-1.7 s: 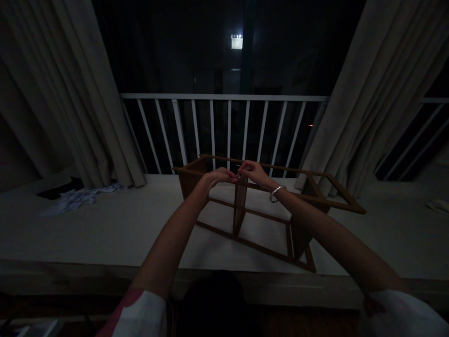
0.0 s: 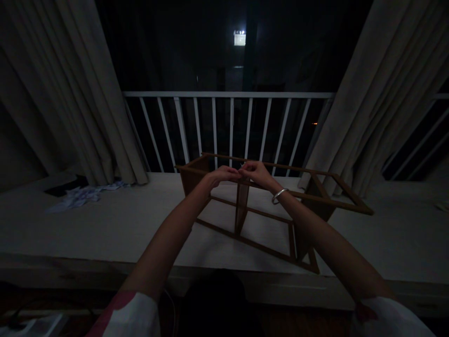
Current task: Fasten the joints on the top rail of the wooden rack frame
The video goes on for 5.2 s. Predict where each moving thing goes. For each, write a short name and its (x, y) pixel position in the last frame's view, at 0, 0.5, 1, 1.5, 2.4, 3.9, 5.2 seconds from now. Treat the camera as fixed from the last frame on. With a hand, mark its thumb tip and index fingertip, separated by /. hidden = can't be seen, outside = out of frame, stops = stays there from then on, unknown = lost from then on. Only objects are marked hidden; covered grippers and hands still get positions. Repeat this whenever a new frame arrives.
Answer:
right hand: (242, 172)/(242, 173) (247, 161)/(241, 160) (243, 166)/(243, 167) (245, 164)/(246, 168) (247, 162)/(245, 166) (242, 167)/(243, 168) (243, 166)/(245, 167)

